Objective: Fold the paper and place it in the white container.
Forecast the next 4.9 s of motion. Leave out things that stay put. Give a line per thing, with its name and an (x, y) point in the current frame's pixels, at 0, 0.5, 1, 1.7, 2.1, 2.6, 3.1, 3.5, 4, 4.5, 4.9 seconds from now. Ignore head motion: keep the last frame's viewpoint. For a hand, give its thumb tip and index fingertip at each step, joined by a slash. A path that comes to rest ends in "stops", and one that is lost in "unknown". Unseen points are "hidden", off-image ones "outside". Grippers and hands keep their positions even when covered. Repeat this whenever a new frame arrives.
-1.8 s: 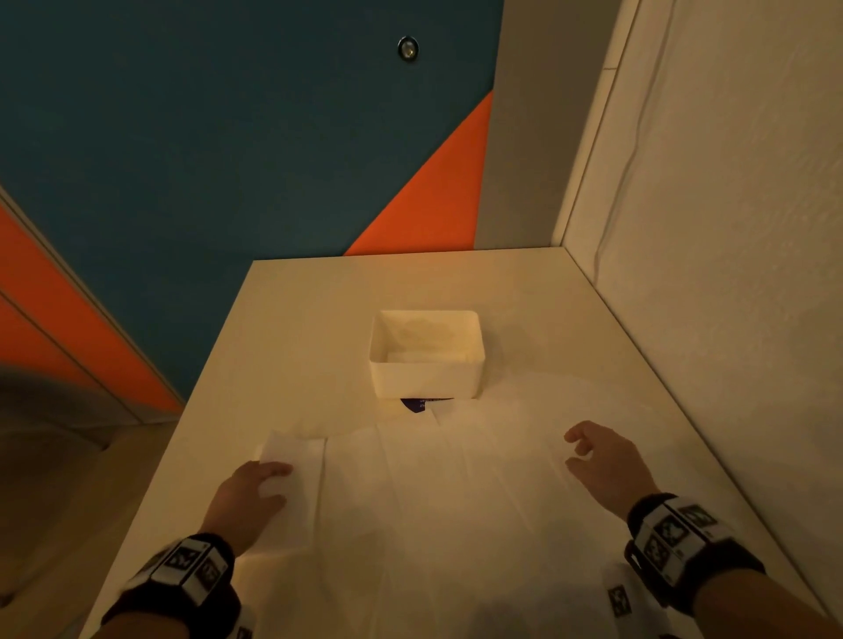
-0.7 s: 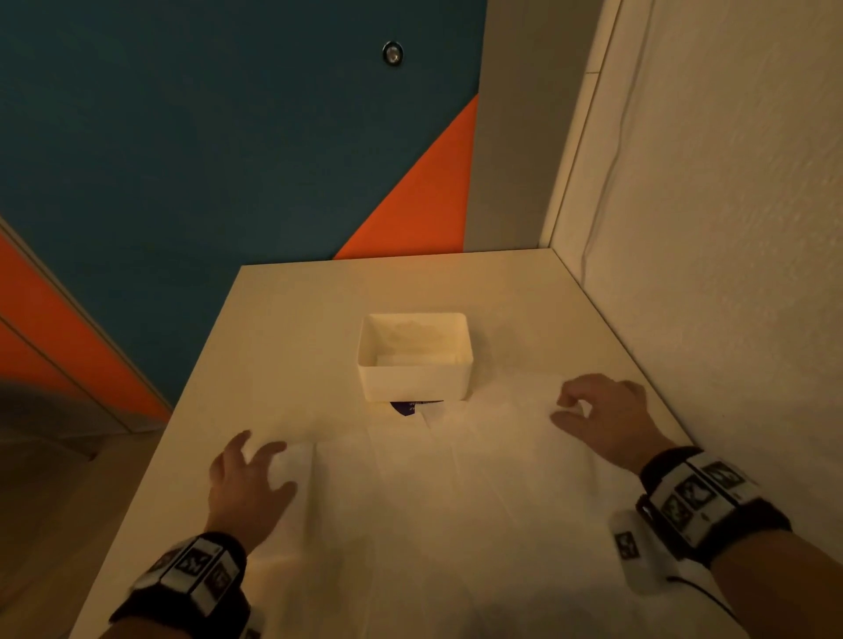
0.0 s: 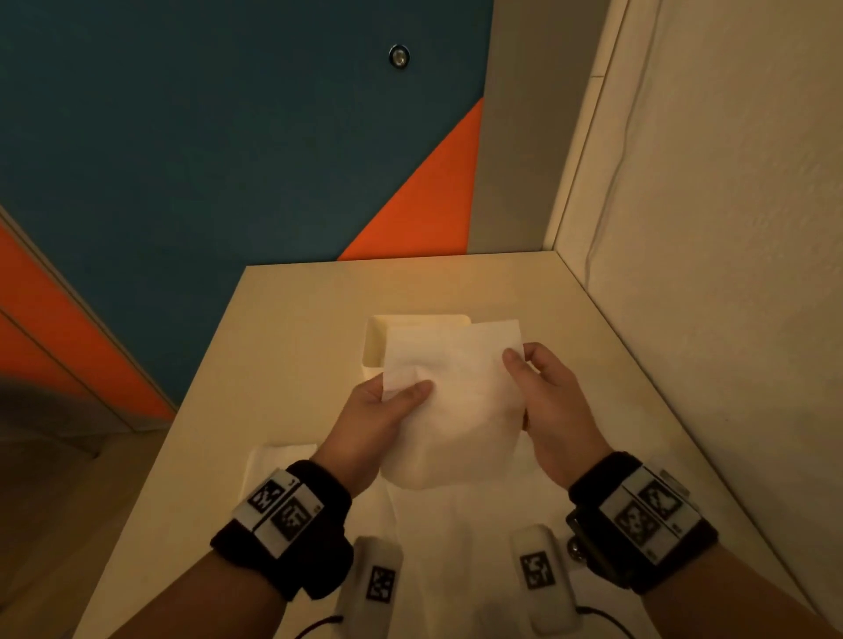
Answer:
white paper sheet: (452, 402) (461, 394) (474, 415) (333, 442) (279, 497) stops
white paper sheet: hidden hidden hidden hidden hidden (582, 460) (582, 460) (581, 461) (475, 387) (456, 400) (465, 394)
left hand: (426, 383)/(436, 377) (415, 382)/(430, 367) (421, 401)/(434, 380) (320, 444)/(331, 417) (262, 500)/(272, 475) (270, 504)/(278, 479) (280, 509)/(277, 485) (282, 505)/(256, 477) (397, 423)/(409, 410) (424, 369)/(437, 368) (418, 385)/(436, 368)
right hand: (505, 351)/(499, 365) (512, 386)/(494, 364) (507, 401)/(513, 389) (543, 431)/(538, 424) (565, 467)/(558, 460) (562, 466)/(547, 451) (573, 470)/(555, 447) (553, 426)/(561, 428) (512, 341)/(505, 331) (515, 344)/(487, 347) (511, 383)/(489, 361)

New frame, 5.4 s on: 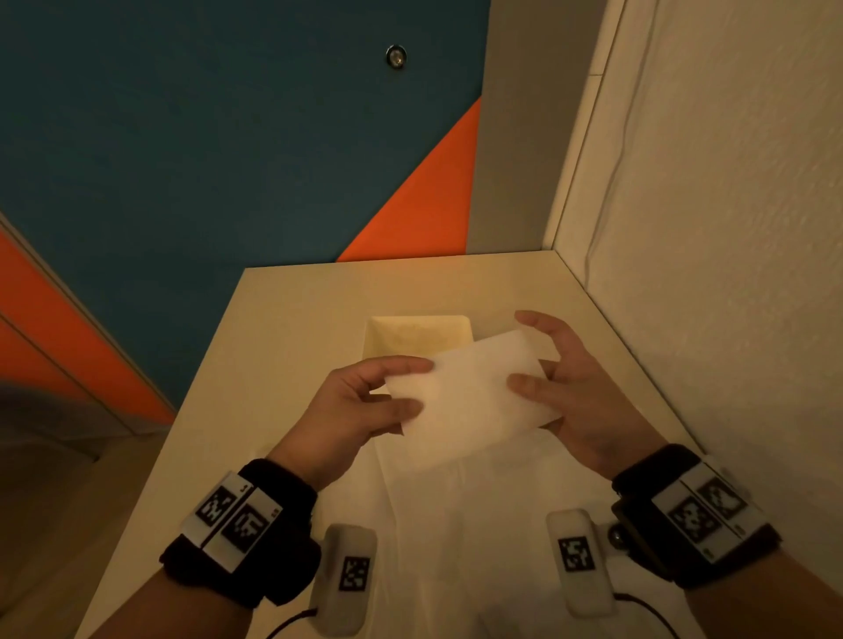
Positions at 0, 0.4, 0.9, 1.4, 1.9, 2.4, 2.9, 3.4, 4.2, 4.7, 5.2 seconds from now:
white paper sheet: (472, 399) (469, 422) (425, 413) (289, 485) (272, 507) (277, 497) (277, 497) (277, 497) hidden hidden hidden
white paper sheet: hidden hidden hidden hidden (480, 480) (480, 480) (462, 478) (459, 409) (473, 394) (482, 384) (473, 423)
left hand: (420, 409)/(431, 367) (439, 435)/(459, 387) (423, 438)/(422, 381) (291, 491)/(294, 456) (262, 519)/(274, 486) (270, 522)/(276, 489) (274, 512)/(275, 474) (404, 401)/(431, 426) (404, 373)/(426, 357) (420, 384)/(429, 339) (426, 408)/(457, 378)
right hand: (509, 380)/(514, 319) (493, 396)/(483, 314) (513, 347)/(500, 341) (544, 481)/(521, 451) (524, 496)/(509, 449) (499, 505)/(489, 460) (488, 437)/(496, 436) (495, 367)/(479, 349) (523, 379)/(505, 359) (574, 322)/(531, 305) (501, 401)/(488, 322)

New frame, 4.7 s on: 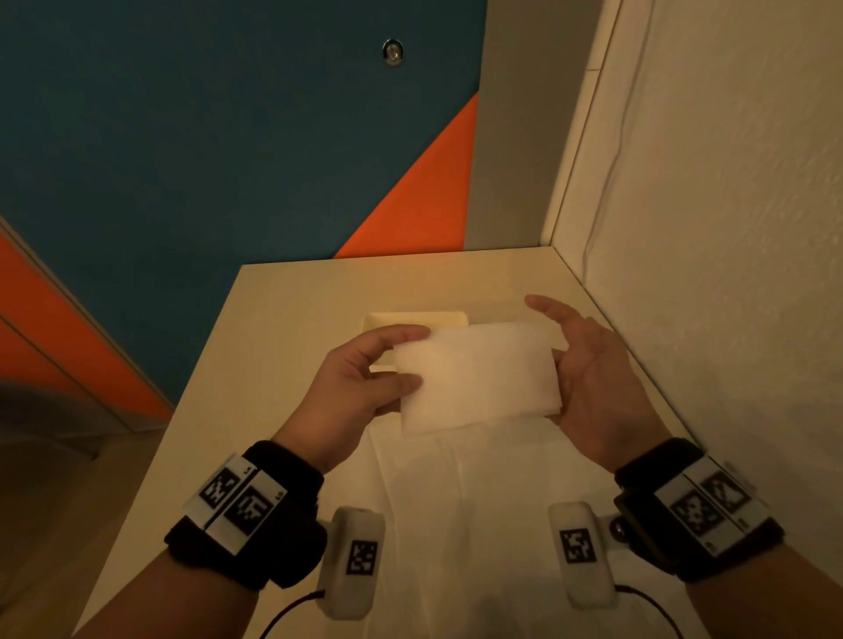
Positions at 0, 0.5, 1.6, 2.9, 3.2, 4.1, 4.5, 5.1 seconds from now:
white paper sheet: (478, 377) (469, 415) (271, 500) (268, 487) stops
white paper sheet: hidden hidden (503, 495) (505, 496) (498, 481) (453, 397) (463, 389) (478, 397)
left hand: (418, 378)/(426, 333) (423, 402)/(454, 372) (268, 503)/(275, 474) (276, 503)/(277, 477) (301, 490)/(293, 452) (413, 369)/(439, 368) (411, 346)/(441, 339) (389, 337)/(437, 357)
right hand: (571, 316)/(528, 300) (498, 395)/(485, 316) (543, 453)/(539, 432) (527, 464)/(529, 467) (513, 459)/(532, 466) (509, 344)/(503, 337) (520, 368)/(501, 344) (534, 364)/(527, 376)

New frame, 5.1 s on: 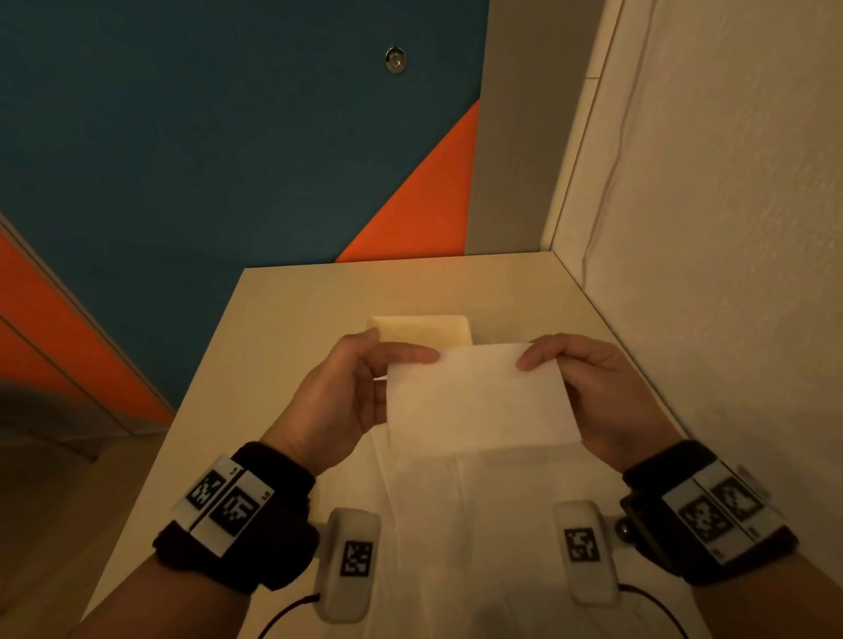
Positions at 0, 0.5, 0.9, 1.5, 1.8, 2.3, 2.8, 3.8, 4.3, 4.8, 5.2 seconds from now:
white paper sheet: (479, 399) (468, 382) (466, 412) (278, 477) (266, 502) (273, 496) (273, 476) stops
white paper sheet: hidden hidden hidden (500, 490) (500, 490) (500, 490) (497, 489) (466, 384) (475, 351) (481, 385) (477, 417)
left hand: (392, 339)/(439, 360) (432, 390)/(435, 344) (448, 425)/(465, 387) (276, 484)/(279, 451) (259, 513)/(262, 484) (258, 512)/(277, 479) (271, 515)/(277, 486) (433, 343)/(449, 355) (430, 343)/(443, 325) (379, 341)/(427, 349) (424, 365)/(460, 365)
right hand: (535, 367)/(528, 378) (510, 380)/(516, 304) (477, 382)/(460, 310) (523, 457)/(521, 432) (510, 477)/(522, 451) (502, 478)/(524, 462) (497, 471)/(518, 469) (529, 297)/(521, 296) (531, 353)/(509, 318) (523, 348)/(524, 357) (514, 362)/(514, 362)

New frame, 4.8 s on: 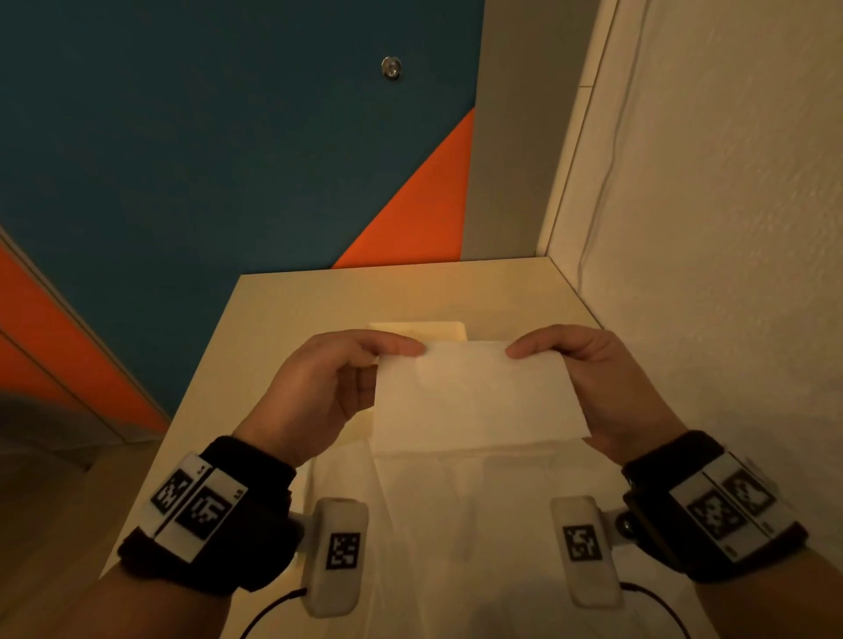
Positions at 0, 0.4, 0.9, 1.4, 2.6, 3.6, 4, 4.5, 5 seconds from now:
white paper sheet: (477, 397) (473, 431) (452, 362) (337, 438) (273, 498) stops
white paper sheet: hidden hidden hidden (521, 500) (518, 505) (490, 449) (464, 418) (455, 390) (473, 399)
left hand: (375, 350)/(424, 358) (421, 375)/(457, 373) (434, 387)/(436, 341) (336, 448)/(335, 408) (269, 526)/(277, 494) (414, 431)/(431, 484) (418, 389)/(429, 380) (401, 358)/(418, 337) (399, 356)/(428, 360)
right hand: (519, 356)/(520, 365) (511, 370)/(511, 370) (483, 363)/(494, 299) (492, 456)/(492, 425) (476, 511)/(482, 499) (500, 388)/(489, 378) (504, 378)/(491, 359) (515, 372)/(502, 337) (536, 361)/(522, 366)

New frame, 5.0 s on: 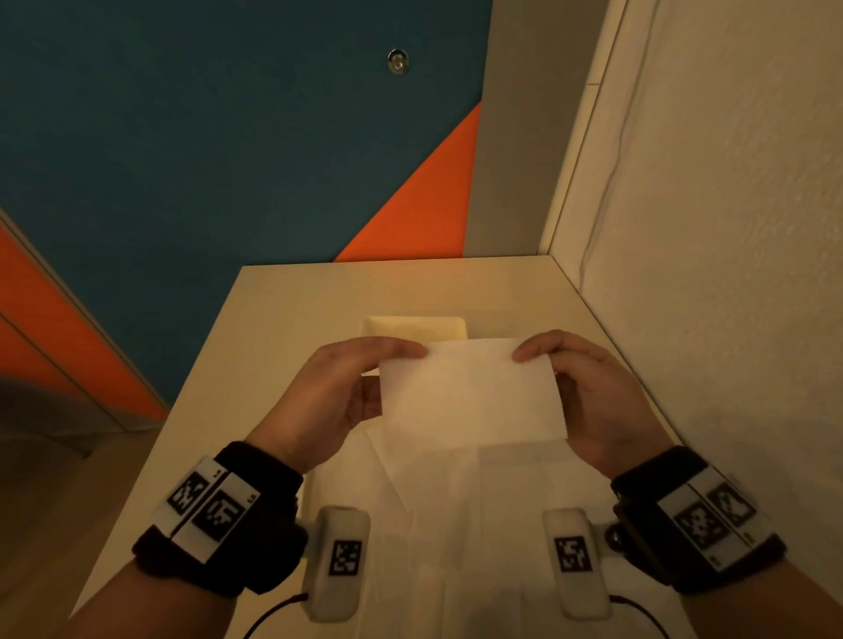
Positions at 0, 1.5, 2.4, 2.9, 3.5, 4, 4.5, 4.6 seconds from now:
white paper sheet: (472, 393) (263, 474) (263, 500) (261, 490) (261, 490) (261, 490) hidden hidden
white paper sheet: hidden (447, 494) (447, 494) (447, 494) (468, 446) (504, 391) (474, 384) (465, 386)
white paper sheet: hidden (414, 455) (414, 455) (414, 455) (433, 430) (455, 447) hidden hidden
left hand: (399, 348)/(428, 353) (259, 482)/(272, 451) (262, 510)/(275, 479) (271, 507)/(272, 473) (295, 480)/(291, 444) (411, 426)/(404, 381) (435, 361)/(451, 372) (424, 347)/(443, 366)
right hand: (535, 357)/(522, 361) (520, 475)/(516, 468) (519, 489)/(516, 476) (458, 485)/(479, 485) (503, 429)/(506, 431) (520, 351)/(516, 350) (498, 311)/(496, 300) (507, 288)/(499, 286)

